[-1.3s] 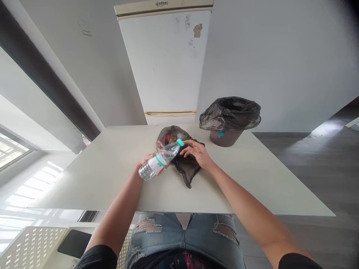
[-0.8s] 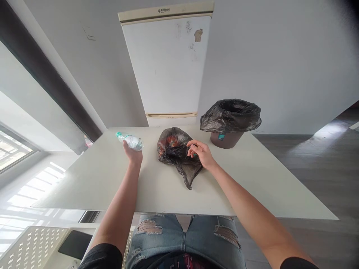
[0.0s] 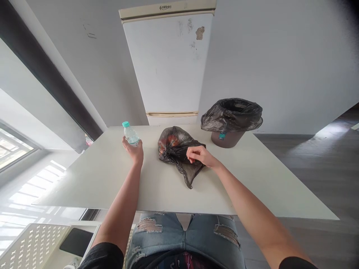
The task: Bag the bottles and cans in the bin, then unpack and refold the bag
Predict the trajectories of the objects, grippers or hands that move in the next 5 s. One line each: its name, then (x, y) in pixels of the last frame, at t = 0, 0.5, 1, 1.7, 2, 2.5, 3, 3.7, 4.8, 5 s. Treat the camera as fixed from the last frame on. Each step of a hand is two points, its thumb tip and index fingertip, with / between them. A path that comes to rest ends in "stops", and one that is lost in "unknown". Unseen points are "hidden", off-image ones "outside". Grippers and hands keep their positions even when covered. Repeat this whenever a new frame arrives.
clear plastic bottle with teal cap: hidden hidden hidden hidden hidden hidden (197, 145) (196, 149) (168, 157) (147, 142)
black plastic bag: (179, 154) (179, 154) (179, 154) (179, 153) (181, 153) (181, 153) (184, 153) (184, 163) (187, 159) (187, 159)
left hand: (140, 142)/(125, 136) (140, 149)/(129, 142) (140, 148)/(131, 147) (152, 141)/(151, 138) (168, 148)/(168, 143) (167, 147)/(169, 145) (167, 147)/(169, 146) (167, 146)/(168, 145) (161, 173)/(170, 166) (151, 159)/(151, 150)
right hand: (187, 155)/(190, 161) (185, 166)/(190, 169) (188, 165)/(195, 167) (188, 156)/(184, 156) (192, 150)/(186, 144) (193, 151)/(192, 148) (208, 137)/(212, 134) (231, 133)/(224, 136) (198, 149)/(197, 158) (186, 164)/(191, 168)

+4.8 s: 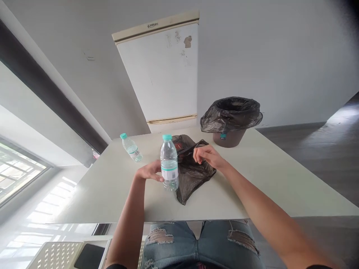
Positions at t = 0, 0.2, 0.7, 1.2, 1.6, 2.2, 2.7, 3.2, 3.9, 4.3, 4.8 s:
clear plastic bottle with teal cap: (169, 164) (148, 151) (111, 166) (119, 167) stops
orange soda can: hidden hidden hidden hidden hidden (185, 156) (183, 167) (178, 166) (151, 150) stops
left hand: (164, 181)/(173, 172) (154, 167)/(153, 158) (128, 172)/(116, 173) (132, 174)/(119, 172) (133, 174)/(118, 172) (119, 177)/(105, 174) (182, 181)/(171, 163) (180, 172)/(173, 157) (157, 151)/(147, 146) (157, 151)/(147, 145) (178, 157)/(174, 151)
right hand: (198, 153)/(200, 162) (189, 169)/(195, 173) (184, 160)/(188, 161) (183, 159)/(187, 163) (186, 158)/(188, 162) (193, 154)/(196, 154) (193, 158)/(196, 158) (189, 157)/(191, 159) (192, 169)/(194, 172) (187, 162)/(186, 165) (192, 154)/(186, 144)

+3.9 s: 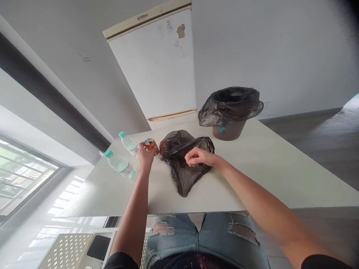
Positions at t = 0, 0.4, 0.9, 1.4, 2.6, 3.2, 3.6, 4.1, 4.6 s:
orange soda can: hidden hidden hidden hidden (184, 149) (186, 147) (185, 152) (182, 158) (179, 157)
black plastic bag: (184, 160) (184, 160) (182, 156) (184, 154) (192, 152) (193, 156) stops
left hand: (156, 148)/(146, 143) (157, 148)/(147, 142) (177, 153)/(172, 147) (169, 153)/(170, 152) (173, 155)/(173, 155) (172, 154)/(172, 155) (169, 153)/(164, 145) (189, 167)/(183, 150) (186, 164)/(178, 149)
right hand: (188, 164)/(191, 167) (186, 158)/(184, 160) (190, 149)/(184, 139) (187, 155)/(181, 154) (188, 148)/(184, 149) (193, 142)/(193, 142) (194, 142)/(195, 143) (188, 149)/(186, 148) (184, 167)/(179, 150)

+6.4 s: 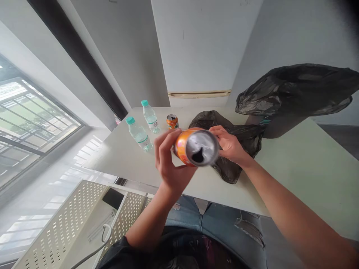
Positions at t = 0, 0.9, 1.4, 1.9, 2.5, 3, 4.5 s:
orange soda can: (194, 147) (164, 141) stops
black plastic bag: (229, 140) (229, 140) (229, 142) (229, 143) (218, 176) (198, 199) (245, 176)
left hand: (199, 148)/(180, 133) (173, 145)/(160, 138) (181, 148)/(175, 137) unknown
right hand: (210, 152)/(207, 136) (211, 145)/(208, 140) (219, 129)/(220, 127) (216, 157)/(210, 160) (218, 131)/(215, 122) (218, 154)/(217, 149) (330, 176)/(341, 161)

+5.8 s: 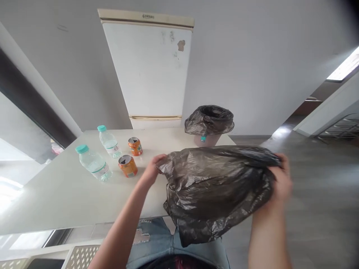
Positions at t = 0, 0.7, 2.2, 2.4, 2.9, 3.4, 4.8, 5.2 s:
black plastic bag: (216, 191) (178, 180) (202, 176) (195, 177) (194, 177) (194, 177) (192, 178) (189, 177)
right hand: (261, 160)/(264, 153) (214, 158)/(213, 155) (239, 171)/(237, 170) (235, 170)/(232, 164) (208, 178)/(201, 163) (207, 181)/(201, 167) (221, 178)/(216, 163) (221, 174)/(215, 164)

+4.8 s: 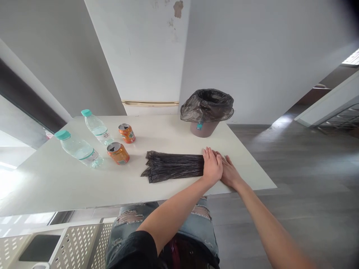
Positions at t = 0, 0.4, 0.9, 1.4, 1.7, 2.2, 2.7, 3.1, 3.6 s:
black plastic bag: (186, 166) (183, 165) (184, 165) (182, 167) (185, 166) (184, 161) (188, 160) (170, 167) (167, 172)
left hand: (217, 155)/(210, 148) (199, 159)/(191, 150) (169, 160)/(162, 151) (156, 163)/(151, 151) (165, 171)/(161, 155) (163, 169)/(160, 159) (165, 181)/(160, 158) (165, 177)/(157, 156) (154, 175)/(157, 166)
right hand: (215, 167)/(211, 152) (215, 163)/(210, 153) (215, 163)/(210, 153) (219, 160)/(218, 150) (216, 160)/(223, 162) (208, 148)/(197, 147) (207, 150)/(213, 144) (181, 165)/(174, 149) (170, 180)/(165, 163)

